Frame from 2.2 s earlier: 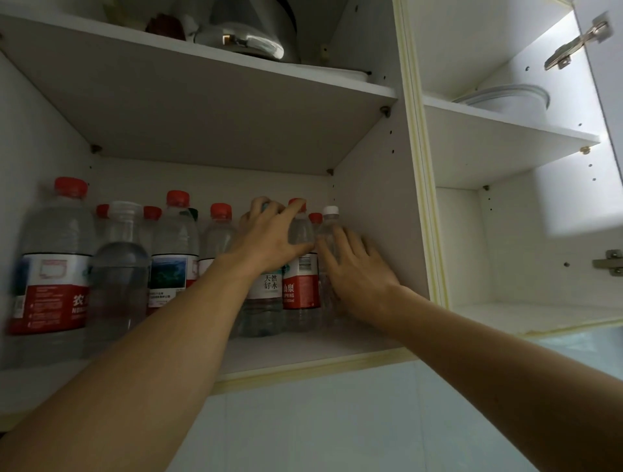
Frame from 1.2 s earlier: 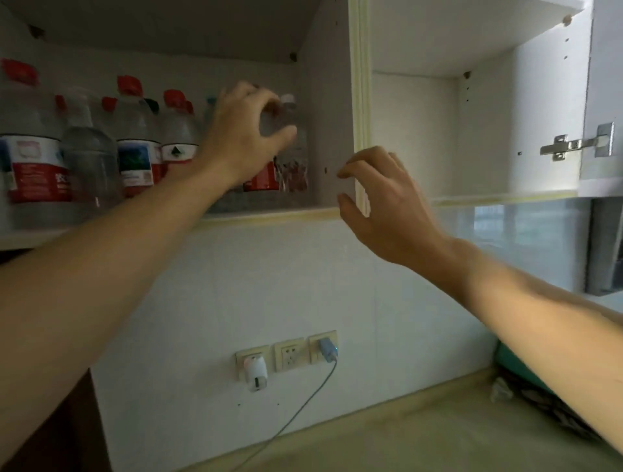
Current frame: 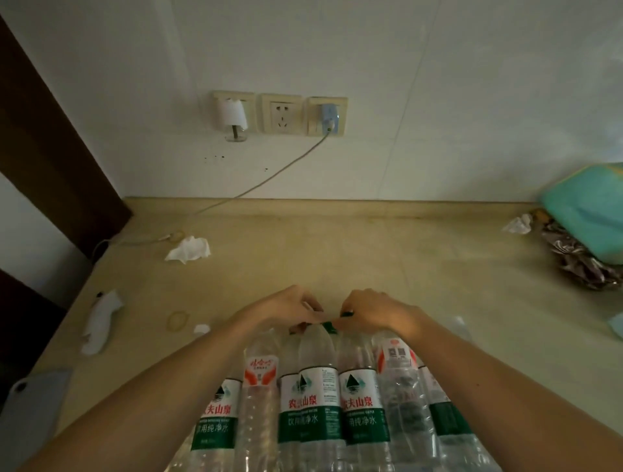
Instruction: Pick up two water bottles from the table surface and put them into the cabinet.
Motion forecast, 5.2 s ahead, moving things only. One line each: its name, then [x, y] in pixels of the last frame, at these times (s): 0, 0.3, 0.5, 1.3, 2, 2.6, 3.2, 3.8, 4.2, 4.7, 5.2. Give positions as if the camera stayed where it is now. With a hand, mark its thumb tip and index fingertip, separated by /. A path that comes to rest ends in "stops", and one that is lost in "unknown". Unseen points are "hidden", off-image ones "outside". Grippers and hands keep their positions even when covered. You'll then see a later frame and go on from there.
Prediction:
green-label water bottle: [319, 399] [317, 372] [315, 308] [305, 262] [301, 265] [366, 140] hidden hidden hidden hidden hidden
green-label water bottle: [360, 399] [360, 375] [358, 313] [344, 255] [344, 257] [472, 145] hidden hidden hidden hidden hidden
left hand: [328, 316]/[322, 314] [320, 297]/[322, 295] [319, 245]/[323, 239] [312, 241]/[312, 221] [319, 278]/[293, 256] [386, 181]/[350, 120] unknown
right hand: [331, 323]/[345, 322] [339, 299]/[340, 300] [351, 254]/[347, 243] [339, 243]/[345, 223] [331, 282]/[334, 255] [407, 189]/[433, 146] unknown

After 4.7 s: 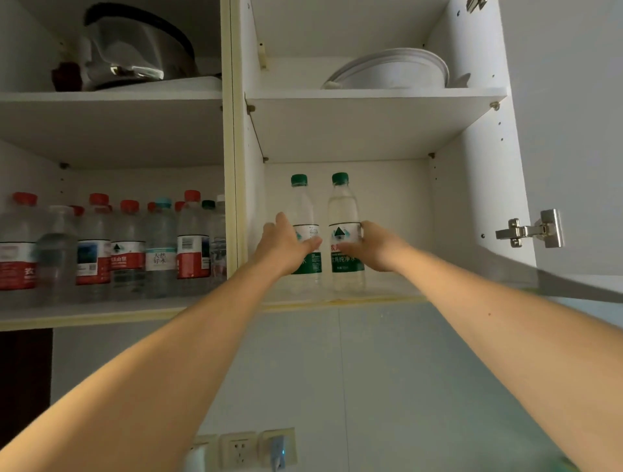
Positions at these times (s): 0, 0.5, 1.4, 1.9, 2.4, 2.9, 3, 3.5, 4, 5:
green-label water bottle: [304, 234] [314, 211] stops
white-capped bottle with red and white label: outside outside outside outside outside outside outside outside outside [301, 219]
green-label bottle with yellow neck ring: outside outside outside outside outside outside outside outside outside [420, 193]
left hand: [319, 236]/[288, 216] [307, 337]/[303, 316] outside outside outside outside outside outside outside [333, 223]/[302, 206]
right hand: [337, 243]/[350, 235] [378, 364]/[371, 346] outside outside outside outside outside outside outside [394, 222]/[415, 197]

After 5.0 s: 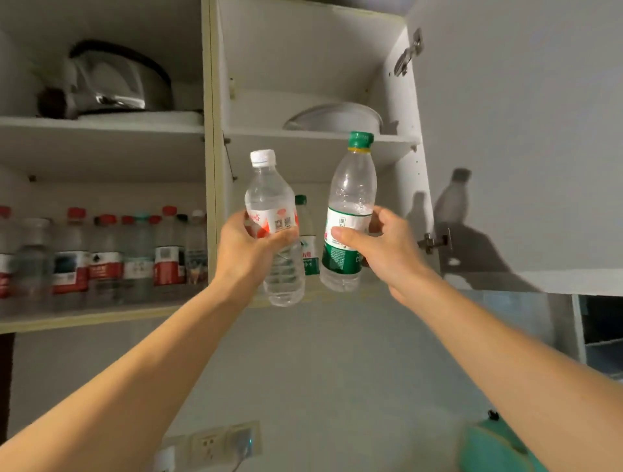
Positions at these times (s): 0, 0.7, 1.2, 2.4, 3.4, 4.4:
white-capped bottle with red and white label: [274, 230] [289, 236] [302, 238] [313, 240] stops
green-label bottle with yellow neck ring: [349, 214] [350, 232] [346, 239] [339, 239] stops
left hand: [295, 232]/[273, 220] [305, 249]/[281, 228] [314, 250]/[292, 236] [318, 254]/[305, 242] outside outside
right hand: [334, 231]/[348, 215] [338, 238]/[346, 232] [336, 256]/[343, 243] [347, 252]/[347, 237] outside outside

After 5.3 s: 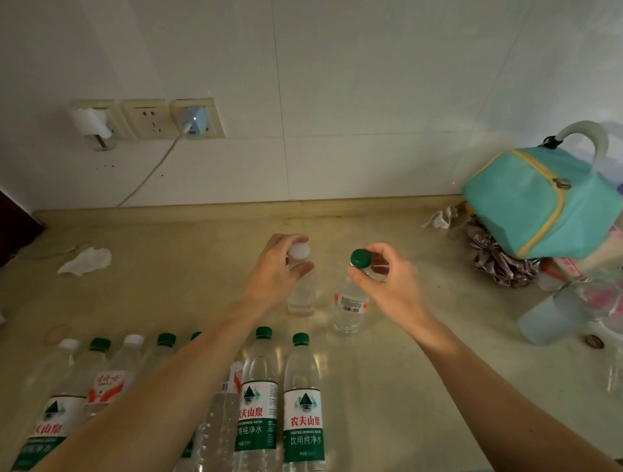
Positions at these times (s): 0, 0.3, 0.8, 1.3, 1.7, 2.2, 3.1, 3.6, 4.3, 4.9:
clear unlabelled bottle with white cap: [301, 280] [300, 281] [300, 280] [276, 236] outside hidden hidden outside outside outside
green-capped bottle with red and white label: [351, 294] [353, 299] [354, 298] [348, 282] outside hidden hidden hidden outside outside
left hand: [311, 264]/[306, 240] [311, 291]/[291, 250] [317, 306]/[297, 266] [296, 264]/[269, 227] [112, 8]/outside unknown
right hand: [349, 270]/[360, 253] [349, 283]/[362, 266] [337, 332]/[351, 296] [326, 314]/[345, 282] [213, 115]/[290, 54] unknown

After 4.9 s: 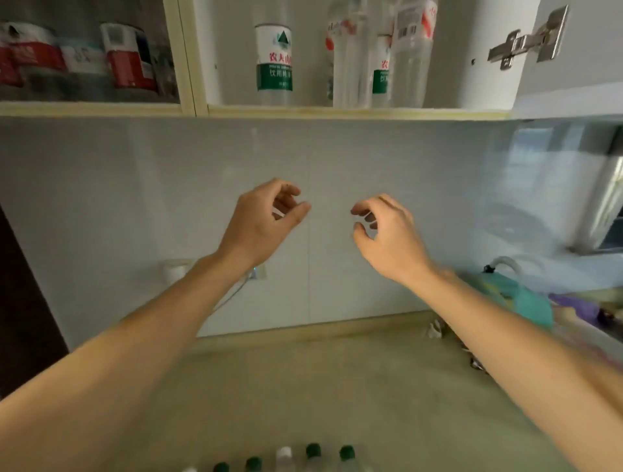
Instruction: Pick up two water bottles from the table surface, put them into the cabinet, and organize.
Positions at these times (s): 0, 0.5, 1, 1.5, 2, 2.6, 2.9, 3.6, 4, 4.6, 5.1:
green-label water bottle: [314, 459] [314, 459] outside outside [329, 392] [325, 384] [322, 385] [328, 275] [361, 8] [368, 1] [365, 35]
green-label water bottle: [349, 460] [349, 460] outside [363, 467] [356, 390] [351, 384] [350, 384] [387, 278] [470, 43] [452, 15] [432, 40]
left hand: [306, 205]/[298, 197] [302, 387]/[292, 381] [325, 453]/[314, 441] [327, 420]/[321, 411] [322, 378]/[319, 358] [333, 415]/[316, 384] [335, 411]/[314, 387] [344, 295]/[320, 267] [381, 84]/[352, 35] [387, 17]/outside [386, 34]/[360, 38]
right hand: [358, 224]/[353, 214] [350, 403]/[352, 391] [342, 462]/[352, 457] [346, 416]/[347, 406] [345, 379]/[345, 360] [339, 425]/[347, 394] [337, 423]/[344, 394] [358, 308]/[379, 282] [407, 116]/[443, 79] [418, 43]/[442, 26] [411, 55]/[425, 49]

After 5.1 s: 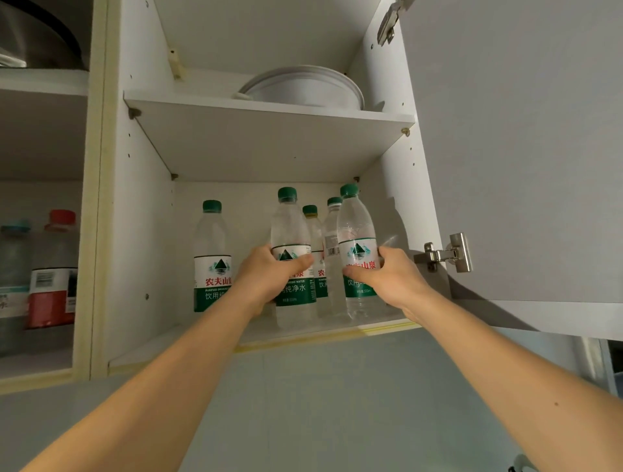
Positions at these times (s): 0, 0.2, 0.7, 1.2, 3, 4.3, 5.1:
green-label water bottle: [212, 265] [212, 265] [212, 265] [212, 265] [187, 274] [193, 273] [184, 266]
green-label water bottle: [293, 261] [306, 259] [330, 257] [333, 257] [230, 269] [219, 271] [215, 266]
green-label water bottle: [358, 255] [360, 256] [371, 256] [374, 255] [376, 249] stops
left hand: [314, 256]/[293, 256] [328, 255]/[304, 257] [348, 252]/[325, 261] [303, 257]/[273, 241] [191, 293]/[202, 227] [191, 288]/[194, 233] [276, 247]/[252, 219]
right hand: [342, 269]/[355, 259] [343, 268]/[357, 260] [360, 274]/[376, 264] [360, 273]/[394, 244] [222, 294]/[244, 252] [217, 296]/[234, 255] [303, 269]/[306, 227]

